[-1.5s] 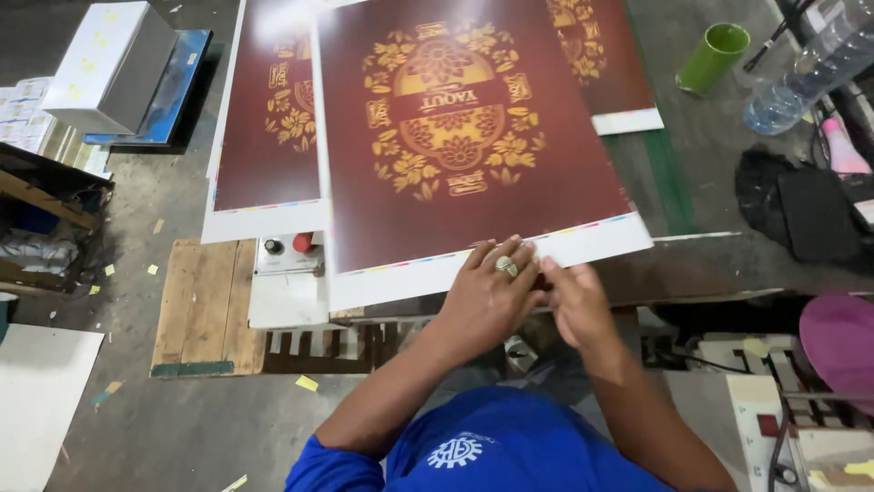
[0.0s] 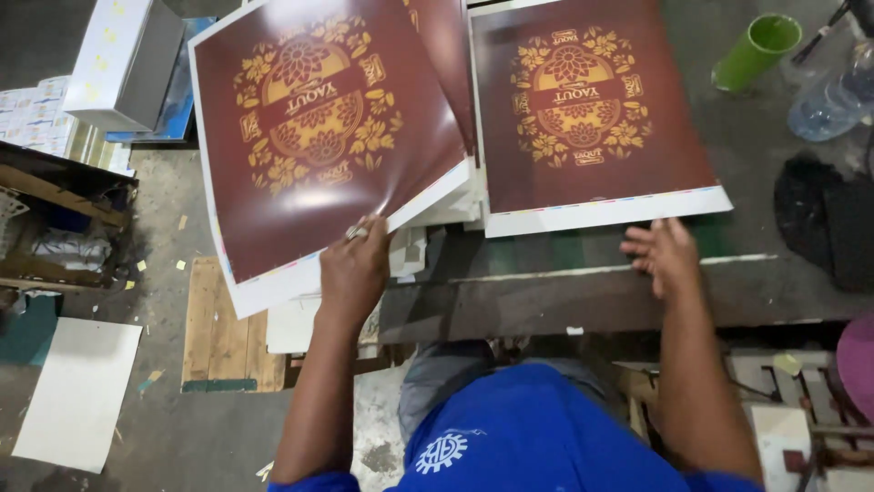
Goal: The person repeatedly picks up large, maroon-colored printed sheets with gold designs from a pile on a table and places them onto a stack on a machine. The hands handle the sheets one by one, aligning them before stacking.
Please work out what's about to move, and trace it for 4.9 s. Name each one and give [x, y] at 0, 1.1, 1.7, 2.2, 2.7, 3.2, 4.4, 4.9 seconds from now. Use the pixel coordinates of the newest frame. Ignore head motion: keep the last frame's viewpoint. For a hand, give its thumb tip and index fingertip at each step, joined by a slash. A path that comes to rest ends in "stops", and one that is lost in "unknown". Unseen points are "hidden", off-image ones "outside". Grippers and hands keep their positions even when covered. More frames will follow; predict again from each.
maroon sheet with gold design: [314, 98] [518, 122] [603, 209] [578, 103] [581, 32] [581, 32] hidden hidden
maroon sheet with gold design: hidden [342, 58] [342, 58] [350, 72] [394, 86] [505, 108] [565, 78] [572, 21]
maroon sheet with gold design: hidden hidden hidden hidden hidden [326, 53] [341, 38] [423, 74]
left hand: [385, 234]/[379, 225] [401, 232]/[364, 186] [371, 220]/[353, 185] [355, 210]/[355, 207] [419, 236]/[427, 209] [483, 233]/[480, 201] [394, 178]/[386, 170] [530, 232]/[524, 210]
right hand: [657, 220]/[661, 211] [683, 266]/[687, 257] [734, 358]/[744, 348] [657, 202]/[664, 190] [594, 221]/[593, 205] [626, 238]/[626, 228] [633, 176]/[631, 173] [543, 241]/[529, 221]

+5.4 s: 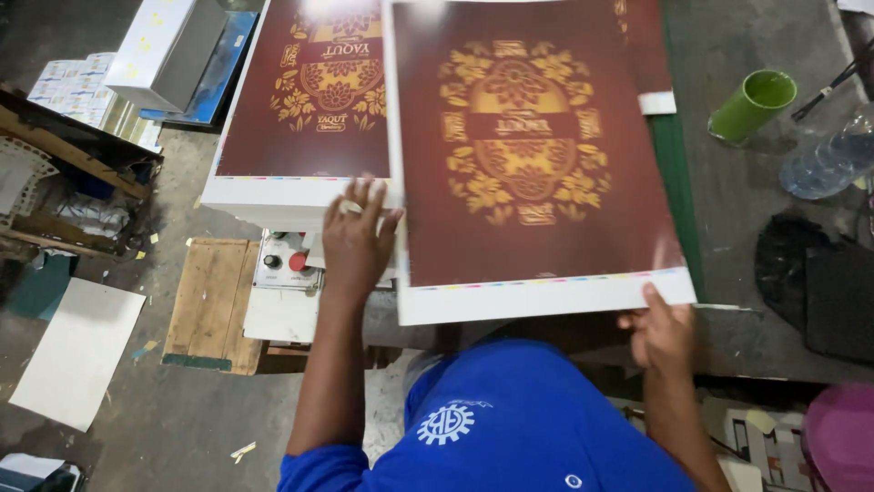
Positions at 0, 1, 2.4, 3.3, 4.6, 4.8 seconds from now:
maroon sheet with gold design: [522, 131] [584, 121] hidden hidden hidden hidden
maroon sheet with gold design: [339, 71] [350, 65] [600, 157] [586, 100] hidden hidden
maroon sheet with gold design: hidden hidden [353, 49] [351, 54] [606, 171] [603, 175]
left hand: [400, 212]/[381, 186] [379, 182]/[378, 171] [404, 215]/[387, 167] [380, 190]/[381, 180] [379, 190]/[382, 174] [383, 179]/[376, 177]
right hand: [646, 286]/[650, 275] [685, 229]/[690, 223] [711, 316]/[715, 304] [671, 209]/[667, 205] [706, 318]/[701, 307] [697, 317]/[694, 306]

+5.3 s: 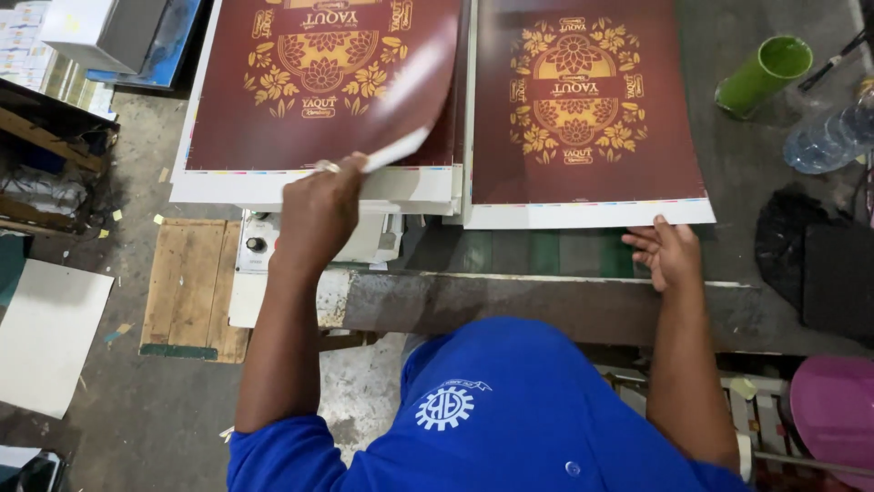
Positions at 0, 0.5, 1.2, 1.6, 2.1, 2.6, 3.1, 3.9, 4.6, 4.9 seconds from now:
maroon sheet with gold design: [576, 93] [588, 35] hidden hidden hidden hidden hidden hidden hidden hidden
maroon sheet with gold design: [328, 33] [408, 76] [590, 124] [590, 156] [578, 94] [587, 42] [587, 42] hidden hidden hidden
maroon sheet with gold design: hidden [238, 64] [238, 64] [333, 26] [329, 34] [394, 81] [499, 103] [590, 154] [578, 33] [578, 33]
maroon sheet with gold design: hidden hidden hidden hidden hidden [229, 66] [229, 66] [331, 23] [325, 12] [393, 68]
left hand: [357, 171]/[357, 160] [513, 248]/[520, 217] [398, 215]/[378, 154] [371, 159]/[369, 154] [385, 184]/[382, 171] [510, 249]/[507, 225] [428, 206]/[413, 179] [357, 149]/[356, 139] [346, 157]/[346, 141] [491, 236]/[489, 212]
right hand: [657, 216]/[650, 212] [556, 256]/[546, 232] [690, 283]/[697, 272] [685, 298]/[692, 286] [654, 214]/[652, 206] [556, 259]/[547, 236] [648, 262]/[646, 245] [690, 300]/[693, 287] [643, 202]/[652, 192] [555, 242]/[547, 222]

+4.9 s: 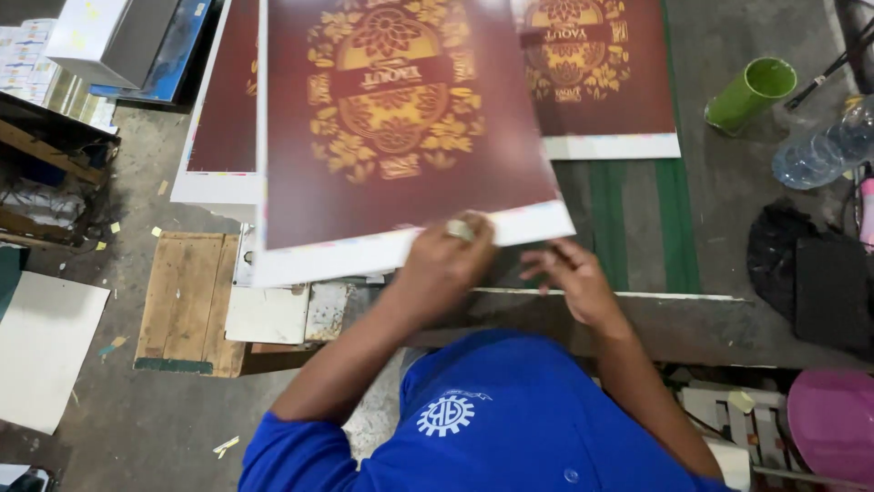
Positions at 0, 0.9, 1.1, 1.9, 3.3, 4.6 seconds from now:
maroon sheet with gold design: [393, 85] [597, 149] [585, 172] [560, 75] hidden hidden
maroon sheet with gold design: [229, 75] [329, 36] [330, 45] [310, 55] [591, 161] [558, 6]
maroon sheet with gold design: hidden hidden hidden hidden [330, 49] [356, 76]
left hand: [487, 248]/[486, 224] [377, 188]/[373, 165] [365, 165]/[361, 167] [334, 182]/[335, 164] [389, 196]/[389, 181] [452, 232]/[452, 207]
right hand: [551, 253]/[544, 233] [691, 304]/[695, 295] [685, 310]/[689, 299] [630, 237]/[628, 225] [684, 301]/[682, 288] [558, 240]/[547, 224]

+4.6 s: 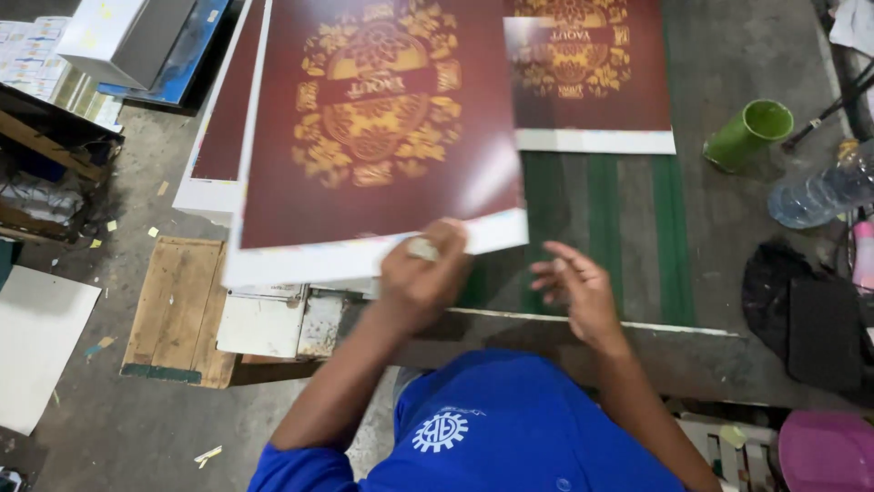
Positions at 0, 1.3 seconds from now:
maroon sheet with gold design: [376, 93] [583, 121]
left hand: [459, 249]/[461, 225] [418, 220]/[402, 177]
right hand: [560, 262]/[549, 246] [663, 238]/[660, 233]

